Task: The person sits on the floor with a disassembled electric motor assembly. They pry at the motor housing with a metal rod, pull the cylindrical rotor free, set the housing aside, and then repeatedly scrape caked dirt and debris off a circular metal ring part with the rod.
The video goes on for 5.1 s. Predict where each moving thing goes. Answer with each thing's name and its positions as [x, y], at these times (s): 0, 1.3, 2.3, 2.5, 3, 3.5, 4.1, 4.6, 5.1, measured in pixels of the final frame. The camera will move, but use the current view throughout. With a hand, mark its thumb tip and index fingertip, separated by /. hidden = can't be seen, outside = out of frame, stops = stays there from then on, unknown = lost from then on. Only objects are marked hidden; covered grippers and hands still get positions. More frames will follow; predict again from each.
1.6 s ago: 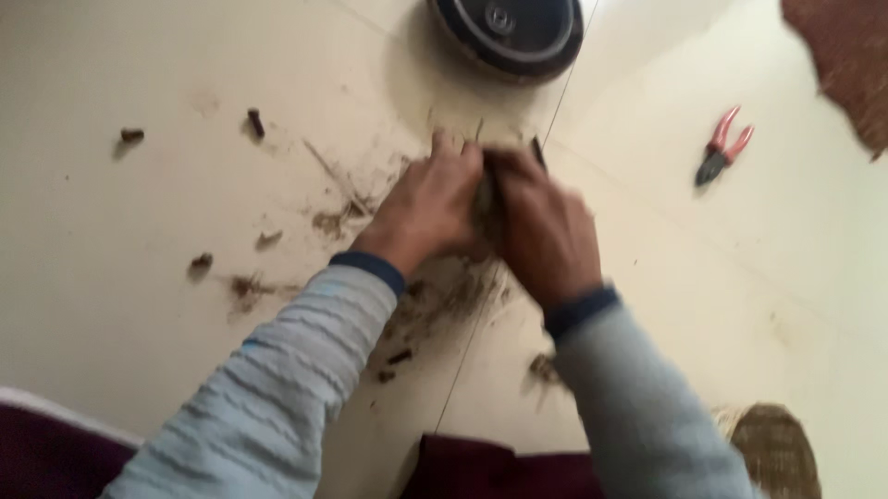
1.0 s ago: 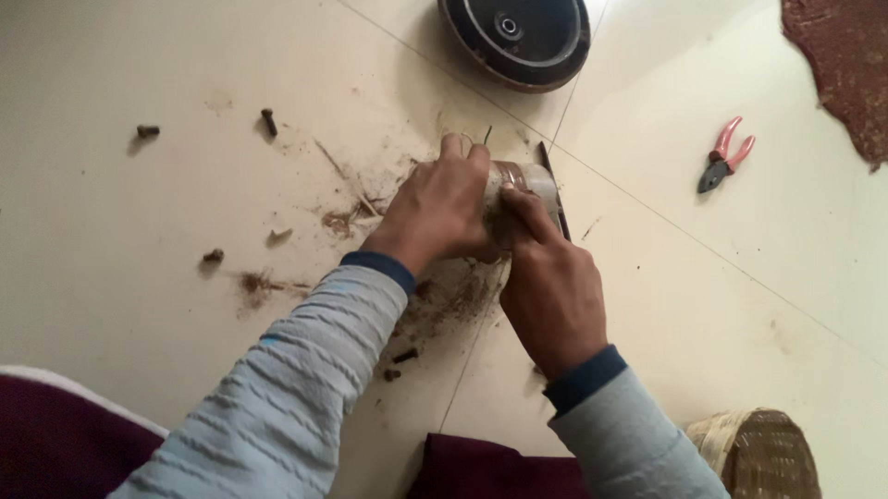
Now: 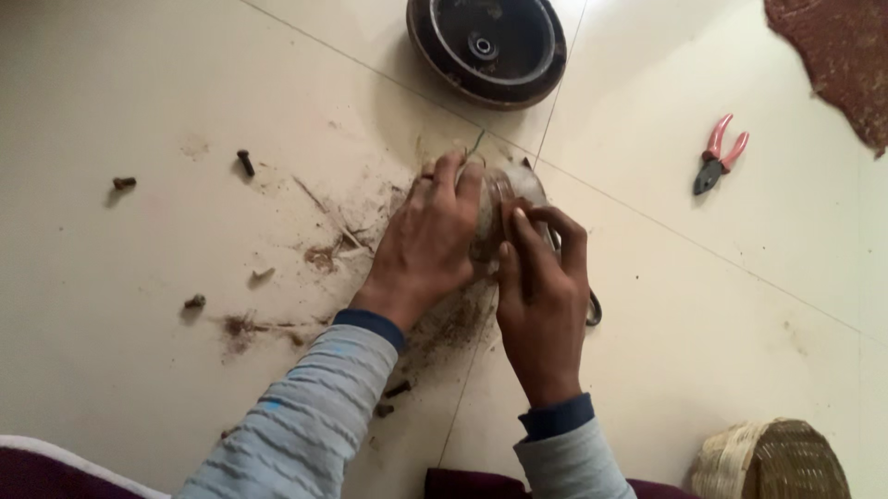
grey rusty metal cylinder with wires: [493, 211] [477, 201] [463, 239] [463, 239] [479, 217] [561, 165] [559, 138] [571, 125] [571, 125]
dark round motor housing: [486, 42] [486, 42] [468, 49] [428, 70] [408, 98] [410, 145] [404, 229] [411, 210] [421, 215]
dark metal ring: [491, 32] [491, 32] [470, 39] [434, 62] [412, 90] [415, 139] [409, 226] [411, 208] [429, 207]
reddish-brown sandpaper piece: [511, 216] [507, 169] [528, 65] [563, 97] hidden hidden [628, 74] [469, 194] [530, 214]
left hand: [465, 241]/[472, 164] [474, 221]/[458, 145] [417, 54]/[362, 36] [384, 84]/[329, 71] [378, 134]/[294, 126] [372, 180]/[283, 165] [351, 254]/[283, 248] [335, 193]/[329, 178] [375, 159]/[364, 151]
right hand: [509, 245]/[514, 211] [507, 190]/[505, 168] [523, 81]/[529, 55] [507, 133]/[513, 86] [446, 249]/[501, 172] [539, 153]/[601, 112] [576, 92]/[605, 71] [474, 212]/[487, 176] [523, 218]/[536, 202]

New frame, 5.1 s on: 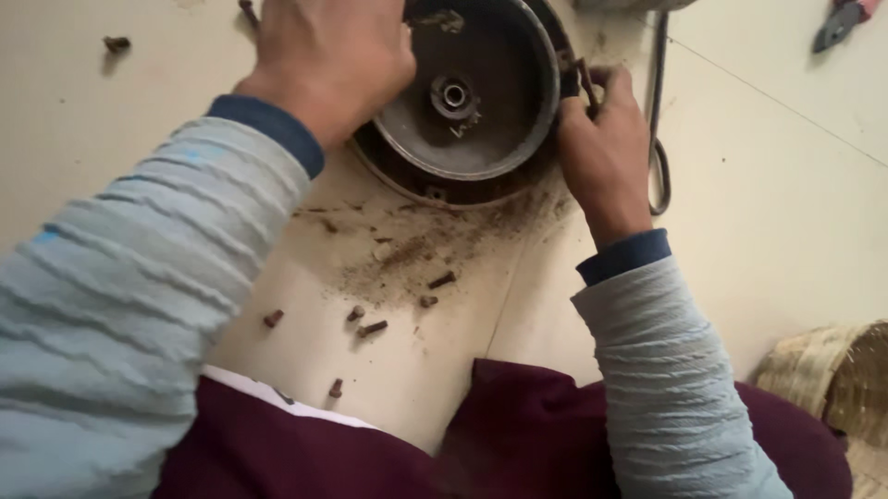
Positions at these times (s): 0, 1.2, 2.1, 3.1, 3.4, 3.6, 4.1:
dark round motor housing: [455, 94] [464, 92] [463, 95] [449, 107] [450, 107] [446, 100] [410, 11]
dark metal ring: [463, 83] [475, 82] [473, 85] [560, 46] [645, 34] [657, 40] [639, 51]
reddish-brown sandpaper piece: [587, 86] hidden hidden [585, 141] stops
left hand: [398, 20]/[384, 10] [396, 28]/[380, 5] outside [375, 25]/[326, 33] [374, 63]/[349, 63] [368, 46]/[350, 52] outside/[295, 8]
right hand: [576, 95]/[594, 74] [540, 111]/[576, 90] [539, 92]/[563, 70] [726, 5]/[670, 43] outside/[759, 25] outside/[766, 32] outside/[749, 40]

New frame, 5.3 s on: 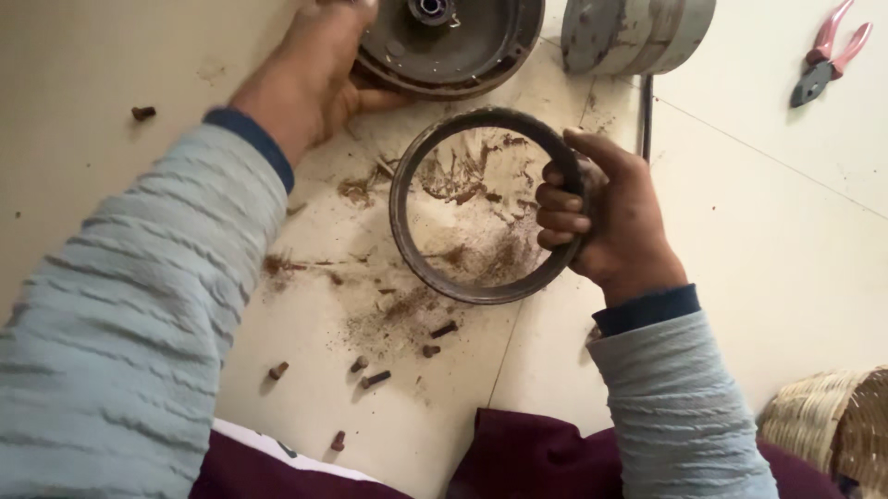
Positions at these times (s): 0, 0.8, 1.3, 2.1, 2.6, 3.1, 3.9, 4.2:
dark metal ring: [490, 205] [460, 195] [461, 190] [465, 185] [465, 185] [465, 186] [465, 175] [472, 135]
metal rod with loop handle: [645, 132] [645, 132] [645, 132] [664, 150] [678, 163] [604, 211] [584, 221] [596, 202]
left hand: outside [390, 166]/[372, 195] [396, 145]/[373, 181] [396, 142]/[341, 161] [312, 191]/[262, 189] [435, 158]/[416, 118] [408, 121]/[390, 136] [421, 77]/[406, 88]
right hand: [581, 130]/[561, 174] [505, 141]/[521, 136] [634, 138]/[655, 133] [664, 139]/[644, 155] [665, 155]/[646, 174] [572, 208]/[557, 218] [568, 200]/[555, 210] [578, 196]/[565, 203]

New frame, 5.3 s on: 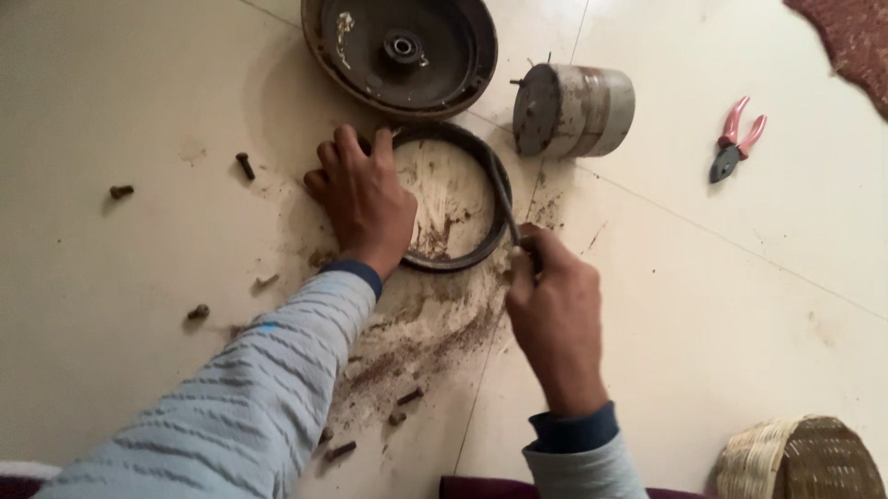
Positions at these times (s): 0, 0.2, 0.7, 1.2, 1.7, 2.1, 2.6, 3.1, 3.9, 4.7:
dark metal ring: [438, 195] [439, 199] [440, 197] [439, 198] [442, 205] [444, 204] [445, 202] [443, 201] [436, 194] [410, 189]
metal rod with loop handle: [519, 243] [510, 238] [513, 243] [505, 235] [515, 244] [517, 247] [518, 245] [521, 241] [518, 222] [487, 199]
left hand: [382, 182]/[380, 134] [384, 181]/[381, 138] [389, 185]/[384, 137] [384, 182]/[385, 134] [387, 179]/[395, 145] [393, 175]/[400, 146] [395, 170]/[401, 137] [413, 150]/[404, 136] [380, 178]/[354, 155] [341, 182]/[338, 129]
right hand: [519, 247]/[515, 238] [513, 244]/[511, 237] [510, 249]/[507, 239] [506, 239]/[509, 238] [515, 248]/[514, 243] [513, 249]/[513, 245] [515, 250]/[518, 233] [518, 241]/[520, 233] [519, 224]/[518, 220] [483, 198]/[494, 214]

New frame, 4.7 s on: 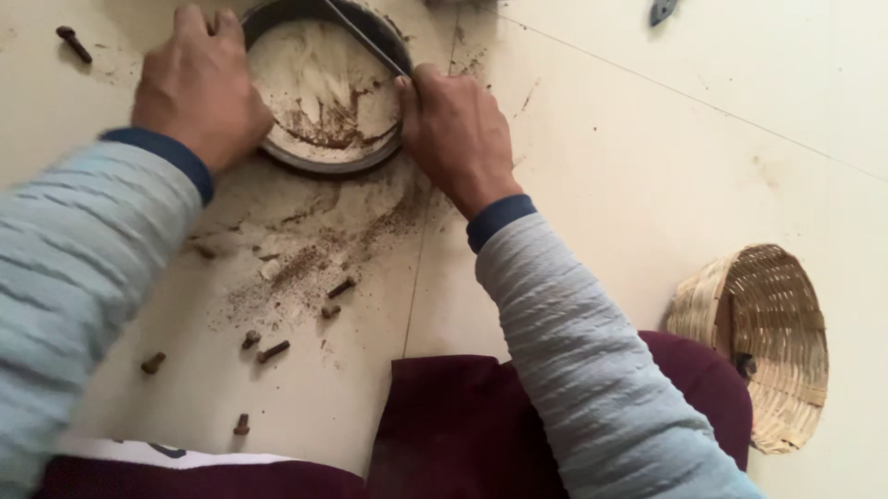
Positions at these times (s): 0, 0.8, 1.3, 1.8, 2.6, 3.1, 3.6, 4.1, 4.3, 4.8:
dark metal ring: [323, 83] [321, 124] [322, 123] [325, 123] [326, 126] [331, 128] [329, 127] [327, 129] [324, 124] [322, 136]
metal rod with loop handle: [409, 80] [409, 128] [411, 119] [409, 101] [413, 95] [428, 98] [433, 101] [418, 94] stops
left hand: [239, 84]/[218, 17] [247, 53]/[238, 50] [262, 58]/[254, 23] [262, 59]/[256, 30] [251, 72]/[262, 32] [261, 74]/[269, 37] [258, 73]/[267, 34] [259, 73]/[260, 33] [257, 72]/[255, 29] [266, 72]/[264, 37]
right hand: [404, 79]/[422, 100] [397, 134]/[397, 132] [400, 120]/[400, 97] [404, 110]/[406, 101] [406, 95]/[406, 89] [424, 99]/[418, 89] [423, 98]/[412, 97] [408, 96]/[403, 86] [400, 94]/[398, 81] [420, 97]/[414, 88]

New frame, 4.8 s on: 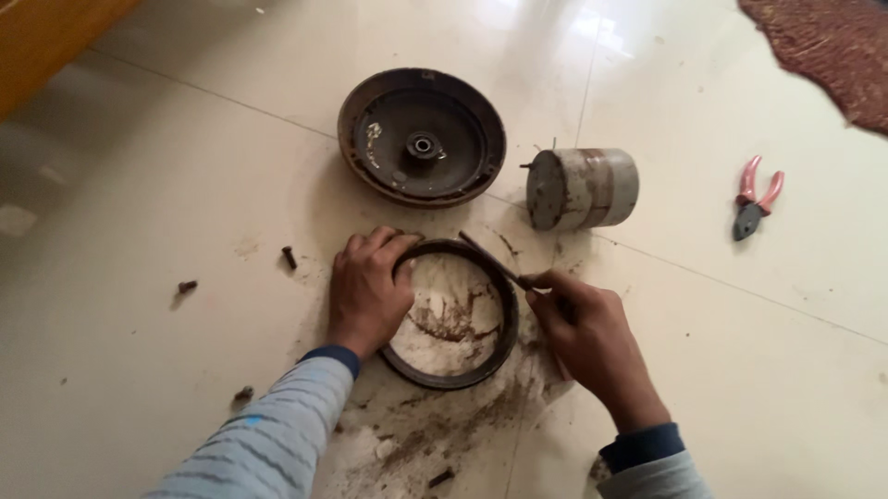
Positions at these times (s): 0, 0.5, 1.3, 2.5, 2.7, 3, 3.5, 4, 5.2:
dark metal ring: [443, 313] [446, 310] [442, 312] [448, 305] [448, 305] [451, 302] [455, 302] stops
metal rod with loop handle: [527, 288] [525, 295] [495, 277] [505, 310] [507, 309] [507, 303] [506, 304] [506, 301] [482, 298]
left hand: [410, 264]/[413, 239] [411, 262]/[412, 237] [418, 262]/[421, 239] [400, 261]/[392, 246] [392, 284]/[388, 238] [396, 285]/[408, 229] [402, 282]/[416, 230] [408, 285]/[423, 229] [418, 285]/[422, 229]
right hand: [533, 296]/[526, 286] [527, 302]/[522, 293] [497, 285]/[493, 273] [491, 289]/[487, 268] [496, 296]/[490, 259] [494, 288]/[488, 254] [497, 288]/[487, 255] [500, 292]/[490, 253] [482, 301]/[479, 247]

